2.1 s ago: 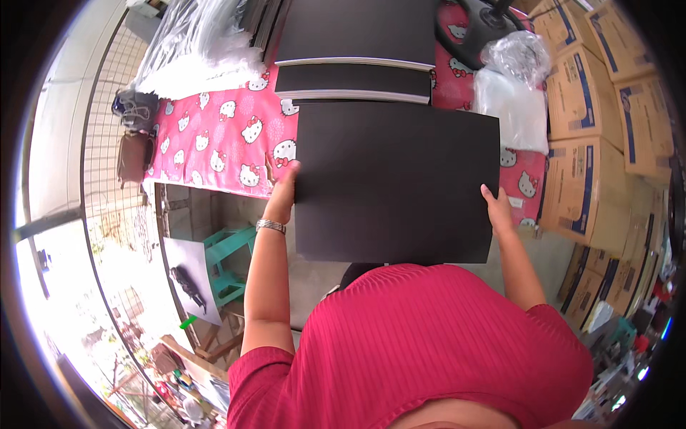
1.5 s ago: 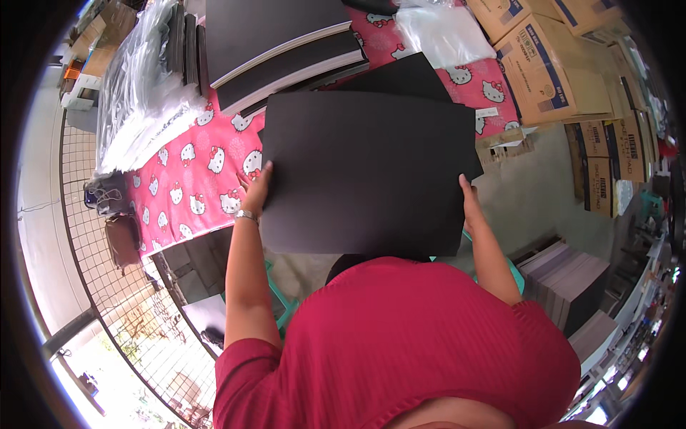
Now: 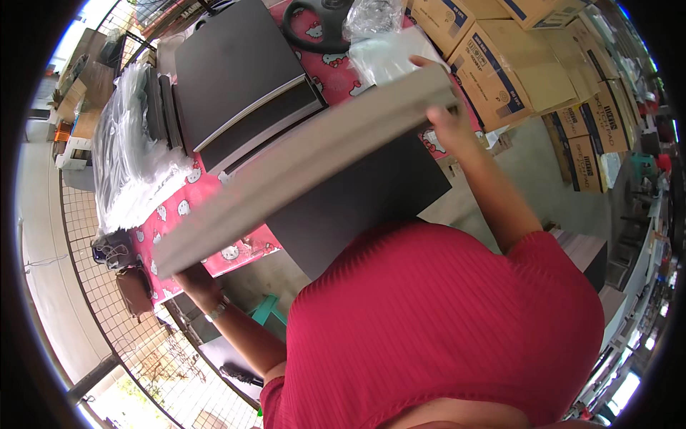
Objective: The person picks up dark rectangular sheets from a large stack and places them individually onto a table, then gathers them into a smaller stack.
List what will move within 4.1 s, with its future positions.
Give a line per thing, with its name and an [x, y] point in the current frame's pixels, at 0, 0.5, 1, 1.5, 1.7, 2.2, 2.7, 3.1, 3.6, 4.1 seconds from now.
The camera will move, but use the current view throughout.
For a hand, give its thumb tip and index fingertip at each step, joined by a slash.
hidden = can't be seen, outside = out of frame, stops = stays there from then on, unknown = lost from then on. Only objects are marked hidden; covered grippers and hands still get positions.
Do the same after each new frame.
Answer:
thick stack of black sheets: [305, 169] [315, 166] [312, 162] [346, 131] [352, 130] [352, 131] [356, 127] stops
left hand: [167, 263]/[166, 237] [164, 276]/[166, 245] [150, 282]/[109, 248] [325, 178]/[337, 102] [325, 180]/[361, 129] [315, 173]/[365, 142] [320, 197]/[361, 136] [319, 196]/[353, 134] [320, 203]/[350, 141] [320, 205]/[353, 141]
right hand: [430, 111]/[418, 59] [414, 157]/[430, 81] [410, 143]/[409, 101] [419, 143]/[431, 77] [428, 138]/[425, 90] [436, 134]/[439, 122] [457, 119]/[447, 101] [462, 117]/[452, 104] [453, 118]/[446, 102] [446, 117]/[449, 95]

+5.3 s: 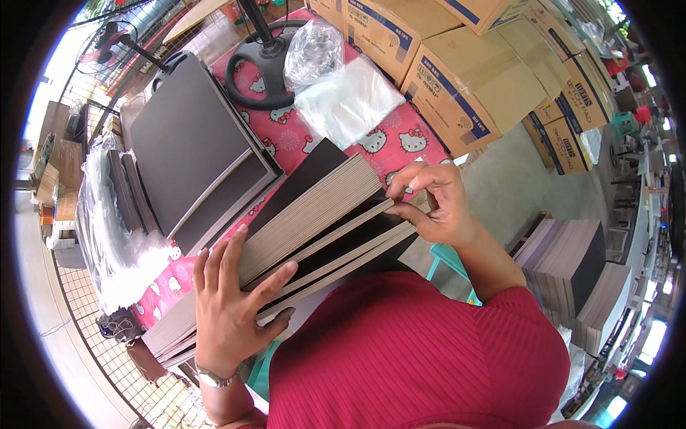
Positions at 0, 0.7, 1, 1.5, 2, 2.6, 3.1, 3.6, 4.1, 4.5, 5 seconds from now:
thick stack of black sheets: [296, 245] [297, 252] [295, 254] [295, 259] [295, 260] [299, 267] [297, 276] [297, 278] [297, 278] [295, 277] [296, 314]
thin stack of black sheets: hidden hidden hidden hidden hidden hidden [280, 220] [280, 216] [274, 225] [259, 227] [256, 216]
left hand: [280, 317]/[286, 265] [281, 314]/[284, 255] [282, 311]/[277, 250] [283, 310]/[273, 246] [282, 310]/[272, 245] unknown
right hand: [390, 210]/[411, 183] [389, 195]/[378, 183] [384, 195]/[372, 186] [384, 200]/[376, 191] [380, 200]/[375, 188] [384, 204]/[385, 192] [386, 195]/[374, 174] [381, 186]/[369, 179] [377, 196]/[375, 183] [376, 180]/[354, 131] [338, 163]/[342, 141]

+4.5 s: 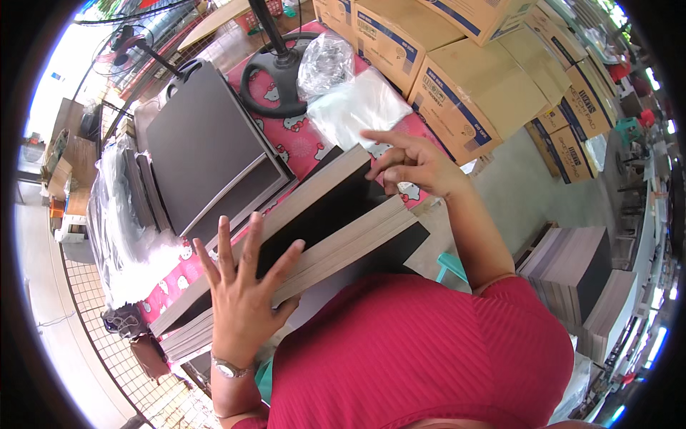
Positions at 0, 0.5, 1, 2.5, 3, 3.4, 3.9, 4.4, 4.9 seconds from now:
thick stack of black sheets: [305, 272] [304, 312] [295, 353] [201, 156] [203, 173] stops
thin stack of black sheets: [273, 222] [269, 214] [399, 208] [340, 222] [340, 222] [386, 219] [385, 251] [330, 251] [337, 278]
medium stack of black sheets: [348, 268] [348, 268] [348, 268] [348, 268] [348, 268] [348, 268] [348, 268] [280, 296] [283, 319]
left hand: [287, 294]/[291, 242] [303, 337]/[288, 305] [268, 388]/[254, 369] [136, 167]/[144, 179] [150, 181]/[140, 193] [249, 265]/[250, 261] [320, 307]/[310, 305] [275, 308]/[282, 303] [286, 326]/[298, 321]
right hand: [385, 180]/[365, 136] [350, 165]/[353, 146] [477, 195]/[480, 204] [205, 94]/[228, 76] [242, 96]/[257, 80] [474, 219]/[478, 233] [465, 211]/[476, 216] [356, 173]/[376, 160] [378, 223]/[394, 212]

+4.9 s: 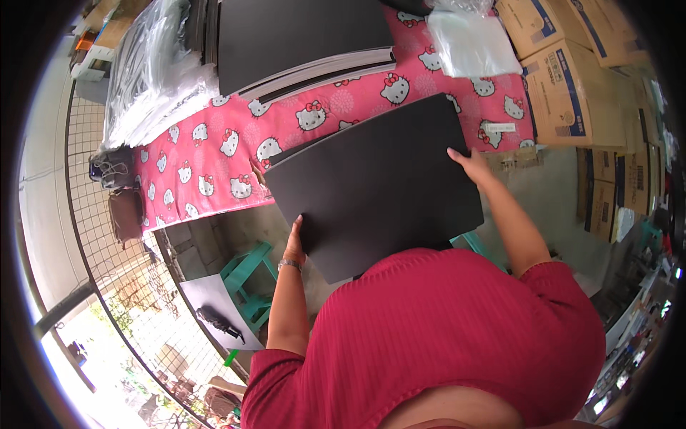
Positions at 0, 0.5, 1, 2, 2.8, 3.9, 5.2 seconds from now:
thin stack of black sheets: [375, 188] [370, 168] [349, 117] [353, 118] [351, 126] [346, 114] [351, 128]
medium stack of black sheets: [370, 180] [371, 172] [361, 87] [340, 39] [347, 47] [302, 24] [291, 33]
left hand: [301, 215]/[312, 216] [284, 214]/[286, 209] [251, 174]/[244, 160] [177, 136]/[181, 114] [243, 111]/[242, 94] [244, 80]/[253, 56] [239, 99]/[247, 82]
right hand: [454, 149]/[465, 150] [472, 177]/[471, 168] [461, 127]/[463, 102] [514, 122]/[529, 63] [492, 133]/[490, 91] [495, 110]/[501, 81] [502, 128]/[502, 96]

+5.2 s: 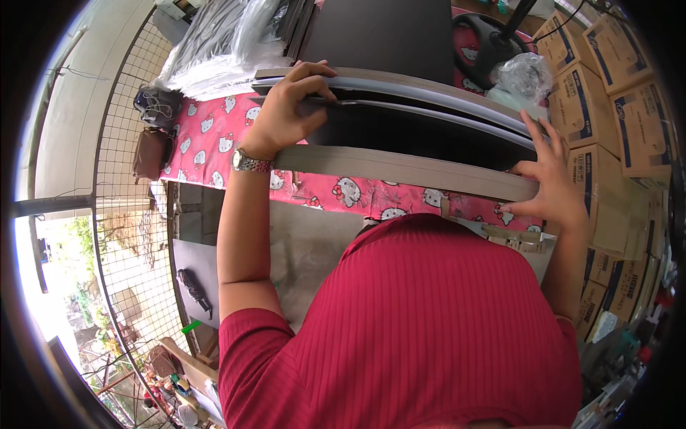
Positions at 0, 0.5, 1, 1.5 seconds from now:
left hand: [318, 110]/[330, 99] [322, 102]/[334, 93] [321, 99]/[330, 94] [325, 98]/[344, 71]

